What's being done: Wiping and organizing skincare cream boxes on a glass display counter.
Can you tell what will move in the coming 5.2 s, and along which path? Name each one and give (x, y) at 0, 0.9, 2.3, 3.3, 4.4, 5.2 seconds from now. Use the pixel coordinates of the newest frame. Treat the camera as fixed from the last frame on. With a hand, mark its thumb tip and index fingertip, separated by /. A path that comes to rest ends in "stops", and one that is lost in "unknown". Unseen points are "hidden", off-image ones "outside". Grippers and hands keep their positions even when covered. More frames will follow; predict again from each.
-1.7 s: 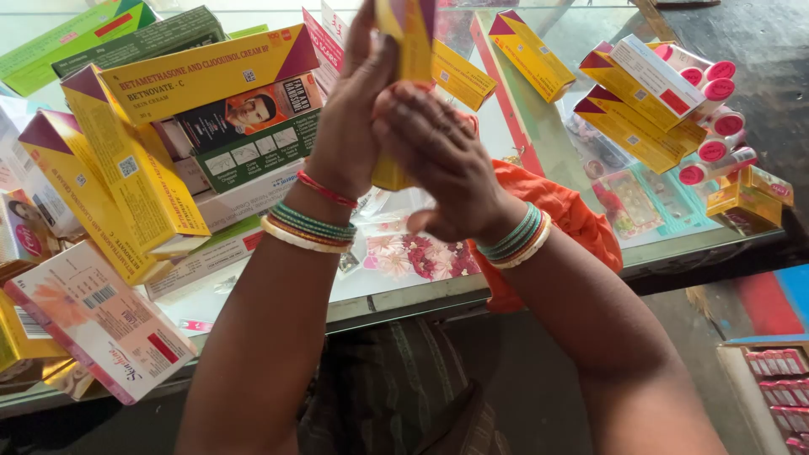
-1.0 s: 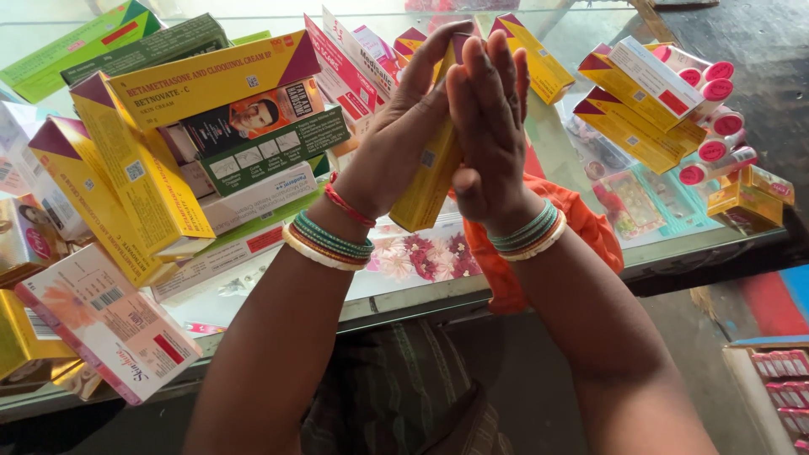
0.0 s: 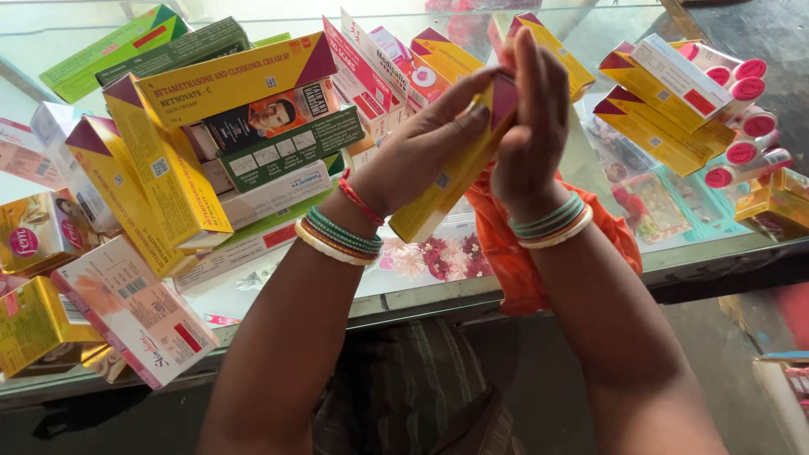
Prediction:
yellow and purple cream box: (455, 162) (402, 104) (458, 90) stops
yellow and purple cream box: (560, 57) (560, 57) (560, 57) (541, 52) (512, 7) (421, 74)
orange cloth: (544, 246) (503, 234) (508, 220) (520, 214) (518, 214) (509, 209)
left hand: (479, 111)/(508, 70) (379, 52)/(361, 7) (487, 120)/(456, 39) (490, 122)/(459, 50) (458, 96)/(426, 34) (397, 68)/(393, 30)
right hand: (519, 140)/(520, 39) (441, 160)/(422, 141) (479, 119)/(490, 84) (541, 96)/(573, 54) (544, 45)/(553, 19) (527, 106)/(537, 73)

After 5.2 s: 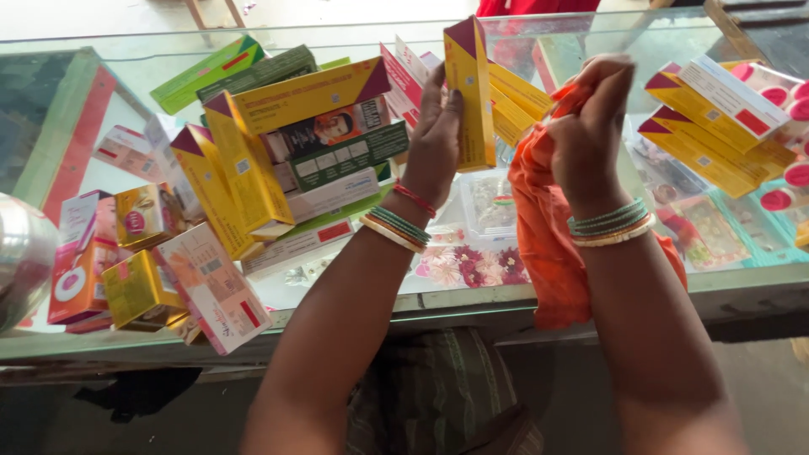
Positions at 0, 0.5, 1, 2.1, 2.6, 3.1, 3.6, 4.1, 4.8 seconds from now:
yellow and purple cream box: (469, 94) (446, 89) (459, 102) (497, 131) (493, 125) (505, 137) (509, 143) (478, 116) (501, 117)
orange cloth: (551, 221) (561, 249) (555, 255) (550, 242) (550, 235) stops
left hand: (451, 91)/(450, 58) (431, 77)/(439, 51) (448, 88)/(445, 60) (490, 113)/(497, 78) (490, 109)/(493, 72) (516, 127)/(516, 77) (515, 130)/(515, 83) (477, 101)/(469, 59) (498, 114)/(493, 70)
right hand: (572, 125)/(582, 94) (473, 173)/(462, 159) (480, 163)/(473, 157) (522, 109)/(526, 101) (519, 121)/(521, 114) (557, 85)/(566, 77) (557, 89)/(574, 77) (504, 128)/(504, 119) (519, 116)/(528, 100)

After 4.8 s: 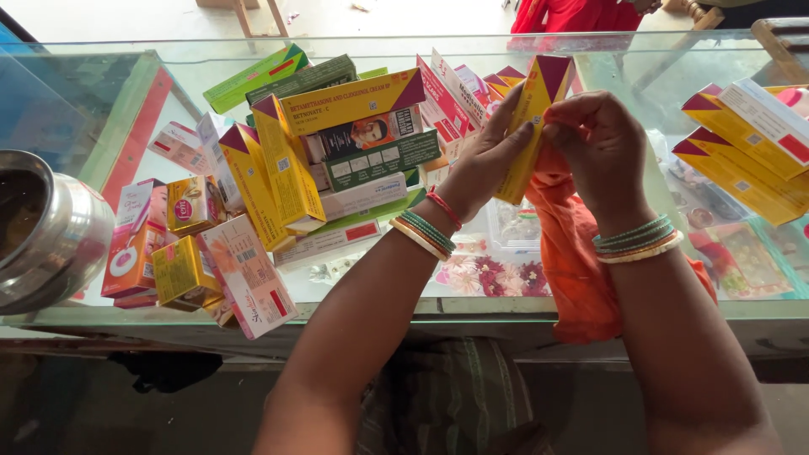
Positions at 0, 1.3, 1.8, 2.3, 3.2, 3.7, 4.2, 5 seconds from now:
yellow and purple cream box: (533, 128) (505, 112) (537, 138) (537, 149) (522, 127) stops
orange cloth: (575, 246) (568, 260) (566, 240) (563, 240) (566, 255) (570, 263) (563, 246) (569, 249)
left hand: (528, 127)/(526, 84) (501, 101)/(499, 84) (527, 123)/(536, 102) (532, 134)/(541, 107) (507, 116)/(517, 88) (509, 120)/(526, 100) (509, 118)/(531, 97) (509, 116)/(530, 93)
right hand: (550, 129)/(559, 114) (513, 174)/(511, 165) (565, 117)/(564, 108) (583, 105)/(579, 102) (522, 145)/(517, 142) (513, 157)/(513, 151) (551, 121)/(546, 118) (537, 134)/(538, 127)

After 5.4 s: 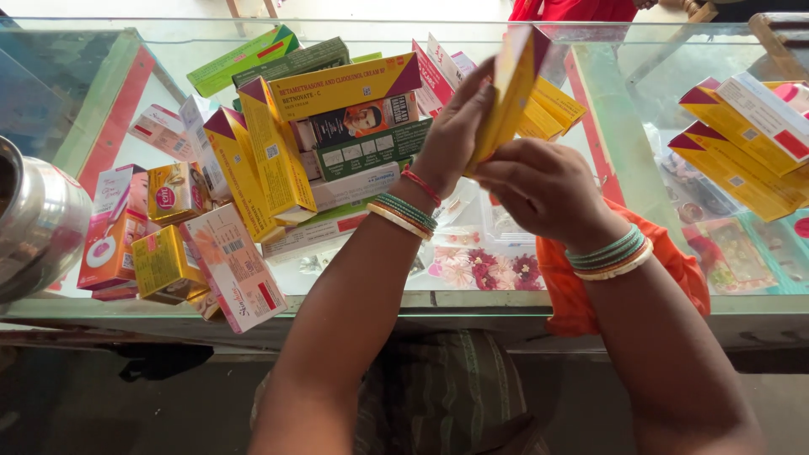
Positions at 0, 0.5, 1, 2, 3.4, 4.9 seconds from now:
yellow and purple cream box: (508, 97) (513, 98) (537, 138) (540, 138) (529, 134) (521, 127)
orange cloth: (582, 276) (574, 268) (566, 235) (564, 239) stops
left hand: (484, 86)/(503, 55) (488, 88)/(504, 55) (529, 122)/(542, 92) (537, 174)/(541, 93) (526, 114)/(527, 87) (513, 109)/(517, 81)
right hand: (488, 181)/(479, 176) (492, 170)/(490, 169) (597, 90)/(595, 88) (587, 90)/(587, 94) (544, 113)/(549, 116) (535, 130)/(531, 121)

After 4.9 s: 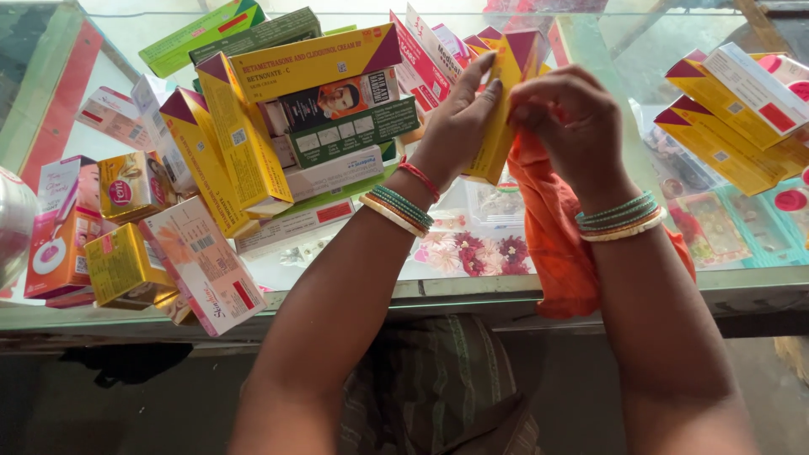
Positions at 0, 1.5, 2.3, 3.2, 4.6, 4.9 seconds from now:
yellow and purple cream box: (506, 104) (517, 93) (484, 74) (493, 79) (545, 105) (549, 117)
left hand: (497, 84)/(501, 53) (507, 85)/(501, 42) (474, 66)/(462, 16) (478, 72)/(468, 33) (550, 138)/(539, 74) (552, 146)/(542, 96)
right hand: (522, 106)/(518, 96) (534, 110)/(532, 98) (492, 157)/(490, 146) (495, 149)/(499, 139) (595, 79)/(595, 73) (579, 72)/(583, 74)

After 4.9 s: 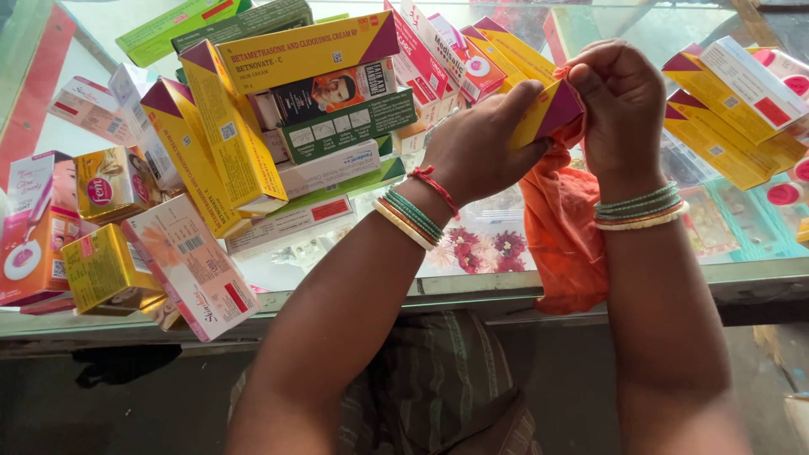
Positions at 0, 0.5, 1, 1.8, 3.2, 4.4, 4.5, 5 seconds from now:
yellow and purple cream box: (545, 114) (543, 113) (538, 111) (550, 110) (533, 102) (519, 80) (519, 81) (511, 125)
left hand: (548, 143)/(538, 92) (558, 146)/(540, 85) (551, 141)/(533, 89) (559, 137)/(541, 78) (553, 124)/(526, 74) (534, 112)/(509, 48) (527, 112)/(502, 62) (539, 116)/(522, 65)
right hand: (576, 68)/(580, 69) (573, 72)/(576, 73) (567, 73)/(568, 75) (574, 63)/(578, 69) (566, 70)/(571, 73) (613, 39)/(617, 57) (608, 45)/(606, 53) (570, 69)/(570, 66)

